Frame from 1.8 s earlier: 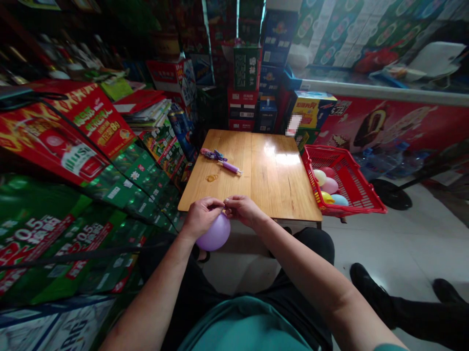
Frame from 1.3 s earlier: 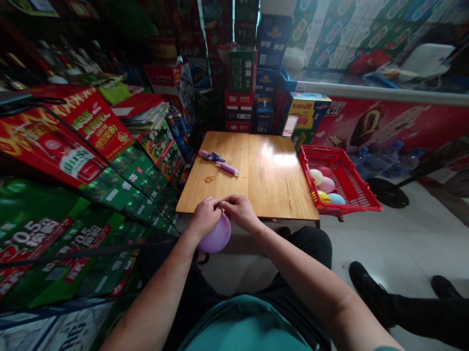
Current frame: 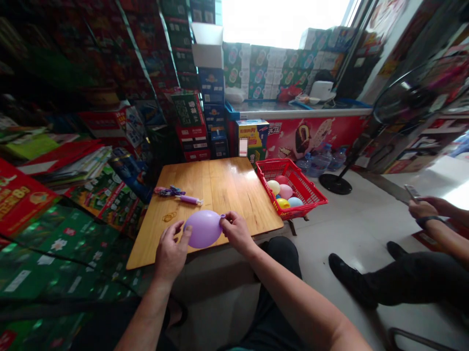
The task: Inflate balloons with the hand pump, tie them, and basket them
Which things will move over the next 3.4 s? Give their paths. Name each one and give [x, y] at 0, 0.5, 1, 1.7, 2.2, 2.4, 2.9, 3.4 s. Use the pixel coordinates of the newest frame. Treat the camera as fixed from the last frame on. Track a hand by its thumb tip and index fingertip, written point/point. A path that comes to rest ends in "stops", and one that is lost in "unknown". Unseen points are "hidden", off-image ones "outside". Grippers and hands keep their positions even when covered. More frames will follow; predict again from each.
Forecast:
inflated light purple balloon: [203, 229] [246, 208] [276, 187] [289, 178] stops
left hand: [191, 227]/[186, 222] [244, 200]/[239, 199] [276, 178]/[271, 174] [272, 178]/[269, 175] [221, 246]/[219, 239] [171, 274]/[165, 262] outside outside
right hand: [221, 220]/[222, 223] [267, 202]/[268, 204] [290, 185]/[292, 185] [288, 182]/[290, 182] [275, 212]/[272, 211] [262, 240]/[260, 242] [261, 240]/[261, 241] [265, 240]/[265, 240]

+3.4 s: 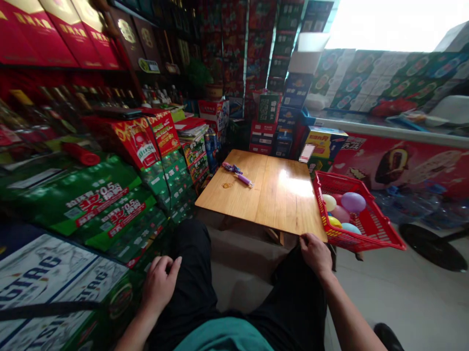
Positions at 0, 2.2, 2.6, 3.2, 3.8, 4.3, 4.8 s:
yellow rubber band: hidden hidden hidden [230, 185] [243, 186] [247, 184] [242, 183]
left hand: [180, 258]/[175, 267] [241, 193]/[243, 198] [224, 174]/[225, 175] [227, 183]/[229, 185] [231, 177]/[230, 178] [248, 182]/[247, 186] [242, 179]/[242, 182]
right hand: [303, 238]/[302, 240] [239, 235]/[237, 237] [235, 195]/[234, 198] [233, 185]/[233, 185] [244, 184]/[245, 184] [248, 183]/[249, 183] [245, 183]/[245, 183]

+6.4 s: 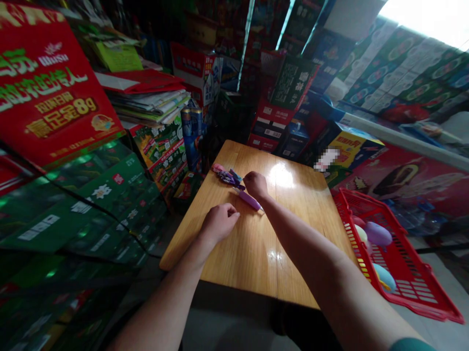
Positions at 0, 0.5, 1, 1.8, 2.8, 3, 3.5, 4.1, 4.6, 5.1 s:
lilac hand pump: [250, 201] [250, 201] [250, 201] hidden [265, 225] [267, 226] [265, 226] stops
dark purple balloon with white print: [234, 182] [234, 182] [230, 185] [218, 192] [229, 200] [229, 199] [235, 201] [237, 205] [236, 205] [234, 200]

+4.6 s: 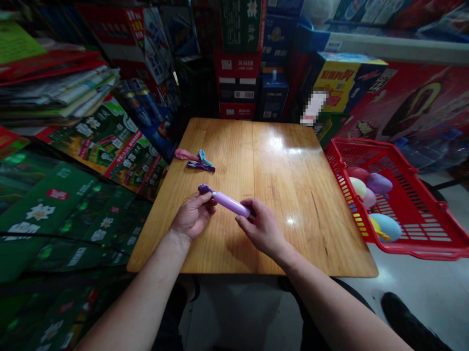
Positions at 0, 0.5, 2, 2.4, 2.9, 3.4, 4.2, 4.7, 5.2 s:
lilac hand pump: [232, 205] [230, 205] [231, 199] [209, 181] [216, 181] [219, 180] [216, 182] stops
dark purple balloon with white print: [204, 189] [197, 186] [199, 188] [176, 181] [174, 176] [171, 173] [164, 173] [159, 181] [162, 180]
left hand: [212, 194]/[210, 192] [209, 196]/[206, 192] [215, 191]/[217, 186] [192, 176]/[194, 173] [201, 179]/[202, 177] [201, 181]/[202, 175] [197, 182]/[197, 175] [200, 186]/[199, 176] [195, 184]/[194, 175]
right hand: [239, 217]/[240, 207] [238, 213]/[237, 215] [241, 213]/[241, 200] [272, 187]/[269, 190] [274, 187]/[269, 185] [278, 188]/[275, 186] [272, 189]/[269, 186] stops

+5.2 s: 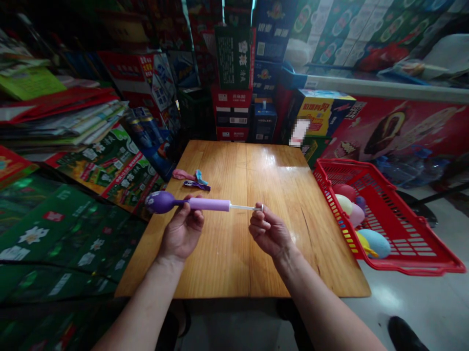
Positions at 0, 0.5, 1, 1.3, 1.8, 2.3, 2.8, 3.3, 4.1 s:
lilac hand pump: [210, 205] [218, 210] [216, 208] [207, 207] [205, 206] [216, 212] [221, 214] stops
dark purple balloon with white print: [160, 202] [167, 203] [166, 201] [159, 204] [156, 205] [164, 206] [171, 209] [175, 206] [175, 206]
left hand: [190, 205]/[190, 196] [198, 208]/[198, 198] [195, 207]/[197, 201] [190, 204]/[192, 200] [184, 203]/[187, 199] [194, 207]/[197, 201] [201, 210]/[204, 203] [200, 209]/[204, 202] [203, 210]/[206, 204]
right hand: [260, 209]/[258, 207] [256, 212]/[253, 210] [256, 214]/[252, 211] [257, 212]/[253, 209] [253, 215]/[249, 211] [250, 215]/[245, 210] [249, 216]/[245, 212] [248, 218]/[245, 214] [248, 214]/[247, 212]

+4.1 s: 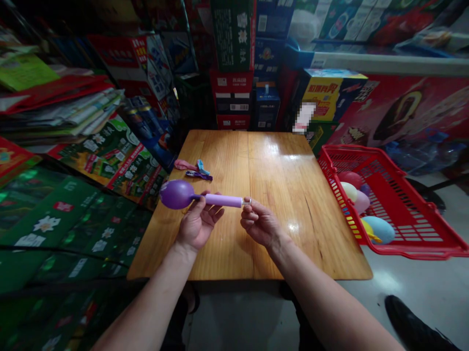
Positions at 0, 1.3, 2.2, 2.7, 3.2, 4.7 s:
dark purple balloon with white print: [177, 194] [178, 193] [178, 194] [180, 192] [176, 195] [167, 192]

